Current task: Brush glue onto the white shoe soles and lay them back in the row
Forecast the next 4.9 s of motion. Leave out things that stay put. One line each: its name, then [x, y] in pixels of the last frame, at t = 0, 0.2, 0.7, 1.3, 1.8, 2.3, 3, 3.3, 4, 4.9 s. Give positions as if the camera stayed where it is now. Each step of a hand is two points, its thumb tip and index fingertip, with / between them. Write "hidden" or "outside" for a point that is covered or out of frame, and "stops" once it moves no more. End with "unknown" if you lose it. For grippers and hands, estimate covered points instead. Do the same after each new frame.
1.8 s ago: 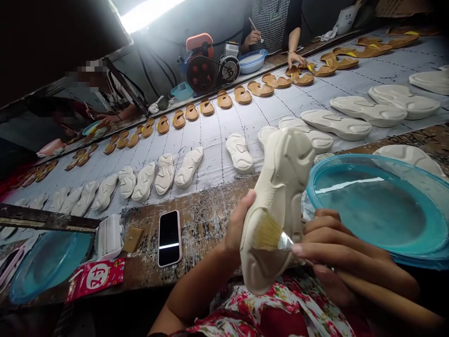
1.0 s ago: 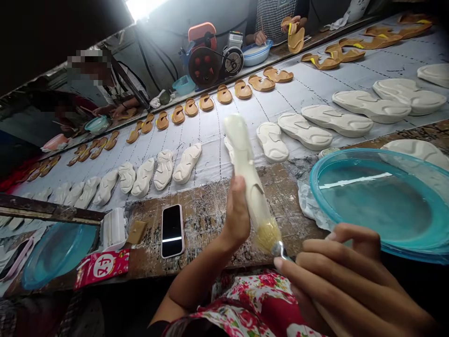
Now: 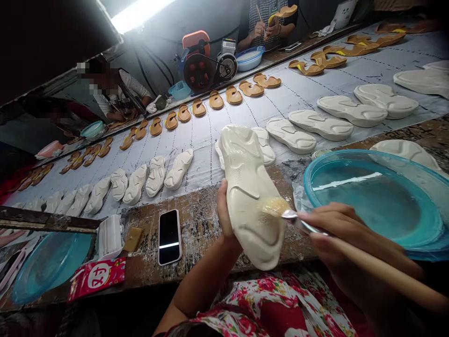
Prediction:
wooden-handled glue brush: [347, 250] [308, 286] [359, 257] [410, 188] [426, 182] [393, 225] [359, 268] [333, 288] [371, 221] [352, 278]
white shoe sole: [251, 195] [235, 193] [178, 162] stops
white shoe sole: [263, 145] [263, 145] [263, 145] [263, 146] [275, 170] [283, 208] [280, 200] [278, 204] [273, 215] [254, 198]
left hand: [224, 177]/[265, 170] [214, 181]/[245, 168] [211, 171]/[218, 163] [255, 139]/[254, 141] [252, 180]/[266, 171] [261, 193]/[284, 209] [264, 215]/[280, 210] unknown
right hand: [318, 243]/[306, 234] [285, 258]/[274, 253] [323, 239]/[310, 231] [345, 191]/[348, 201] [361, 185]/[363, 203] [363, 213]/[344, 204] [335, 261]/[321, 255] [311, 278]/[296, 264] [340, 212]/[325, 202] [326, 269]/[309, 262]

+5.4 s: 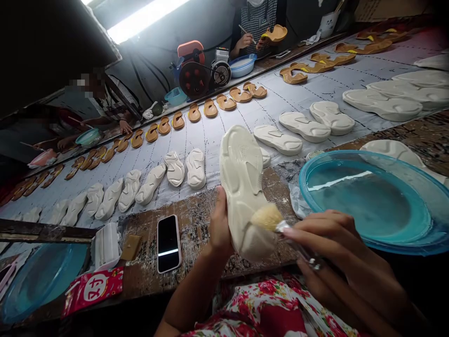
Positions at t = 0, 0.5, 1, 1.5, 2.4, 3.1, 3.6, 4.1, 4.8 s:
wooden-handled glue brush: [323, 270] [335, 282] [390, 251] [390, 187] [364, 263] [339, 285] [346, 273] [349, 272] [354, 272]
white shoe sole: [246, 192] [244, 197] [239, 190] [246, 225] [284, 197] [269, 175] [266, 195] [266, 189] [246, 189]
left hand: [219, 184]/[248, 177] [220, 182]/[254, 179] [223, 179]/[253, 178] [233, 207]/[263, 209] [260, 183]/[290, 186] [260, 177]/[273, 171] [259, 173]/[285, 168] [238, 173]/[281, 164] [226, 179]/[248, 168]
right hand: [303, 258]/[286, 241] [322, 272]/[303, 259] [376, 234]/[359, 230] [338, 195]/[347, 207] [330, 246]/[321, 248] [339, 287]/[327, 273] [341, 267]/[334, 266] unknown

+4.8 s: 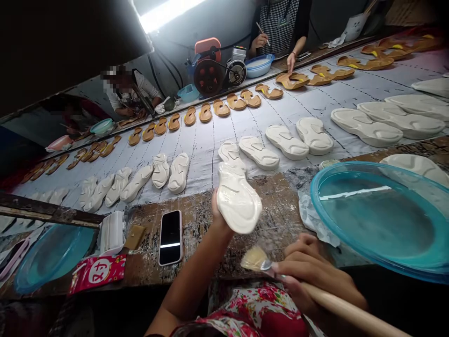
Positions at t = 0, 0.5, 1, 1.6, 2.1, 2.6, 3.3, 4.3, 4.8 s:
wooden-handled glue brush: [319, 297] [417, 270] hidden hidden hidden hidden hidden hidden hidden
white shoe sole: [237, 195] [201, 157] stops
white shoe sole: [259, 152] [259, 152] outside hidden hidden hidden hidden hidden hidden
right hand: [287, 270]/[279, 271] [376, 244]/[358, 241] unknown

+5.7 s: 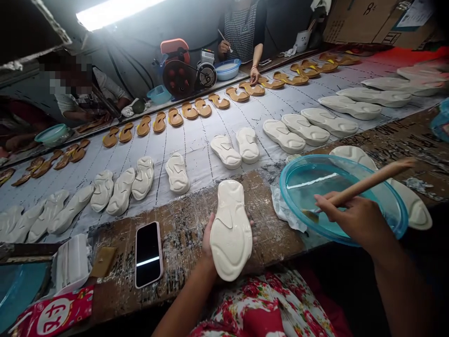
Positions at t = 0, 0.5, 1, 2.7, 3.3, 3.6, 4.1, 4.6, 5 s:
wooden-handled glue brush: [358, 188] [316, 270] [312, 278] [292, 294] [314, 275] [327, 250] [376, 193] [364, 194] [338, 236]
white shoe sole: [231, 229] [242, 216] [214, 222] [210, 209] [205, 202] [170, 169] stops
white shoe sole: [248, 144] [248, 144] [248, 144] [248, 144] [248, 144] [248, 144] [229, 149] [238, 177] [260, 223]
left hand: [220, 213]/[233, 202] [234, 192]/[262, 192] [227, 192]/[254, 196] [196, 186]/[229, 172] [194, 186]/[214, 178] [197, 176]/[203, 169] [231, 147]/[226, 146] [227, 180]/[246, 176] [238, 216]/[261, 233]
right hand: [312, 196]/[319, 205] [289, 253]/[277, 247] [285, 261]/[275, 264] [270, 267]/[263, 267] [272, 254]/[265, 258] [296, 234]/[289, 233] [324, 195]/[327, 205] [324, 194]/[328, 209] [309, 228]/[298, 217]

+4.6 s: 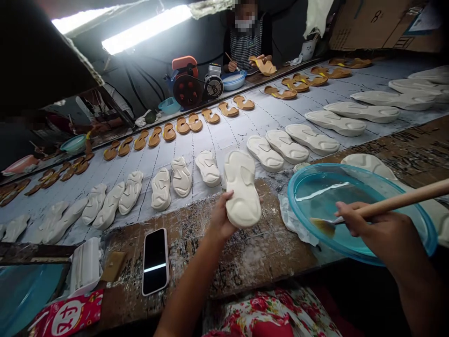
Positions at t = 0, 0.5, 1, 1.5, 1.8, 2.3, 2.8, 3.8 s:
wooden-handled glue brush: [379, 207] [347, 252] [345, 264] [309, 306] [307, 320] [322, 289] hidden hidden
white shoe sole: [242, 188] [265, 235] [259, 225] [249, 219] [241, 221] [244, 224] [227, 220] [222, 198]
left hand: [233, 189]/[252, 185] [243, 226]/[268, 245] [248, 239]/[264, 251] [240, 221]/[261, 233] [228, 211]/[259, 224] [227, 222]/[257, 231] [216, 209]/[247, 208] [216, 200]/[234, 192]
right hand: [335, 206]/[341, 221] [316, 242]/[304, 230] [323, 253]/[311, 246] [298, 304]/[283, 290] [294, 310]/[281, 304] [285, 263]/[273, 257] unknown

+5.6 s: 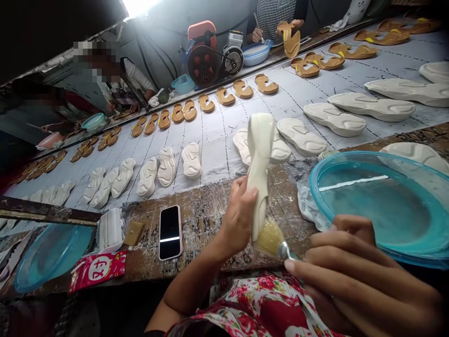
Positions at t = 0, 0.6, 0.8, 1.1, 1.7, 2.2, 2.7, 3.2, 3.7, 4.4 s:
wooden-handled glue brush: hidden [317, 289] [326, 291] [357, 252] [315, 282] [353, 265] [409, 217] [414, 210] [370, 241] [358, 270]
white shoe sole: [260, 178] [251, 198] [256, 196] [257, 196] [238, 189] [200, 158] stops
white shoe sole: [278, 146] [278, 146] [278, 146] [278, 146] [278, 146] [278, 146] [261, 143] [256, 166] [281, 219] [277, 201]
left hand: [252, 186]/[269, 184] [243, 179]/[275, 171] [252, 178]/[280, 174] [226, 177]/[270, 167] [219, 180]/[248, 170] [217, 168]/[226, 161] [260, 141]/[257, 142] [245, 176]/[255, 171] [254, 209]/[276, 225] [261, 224]/[273, 227]

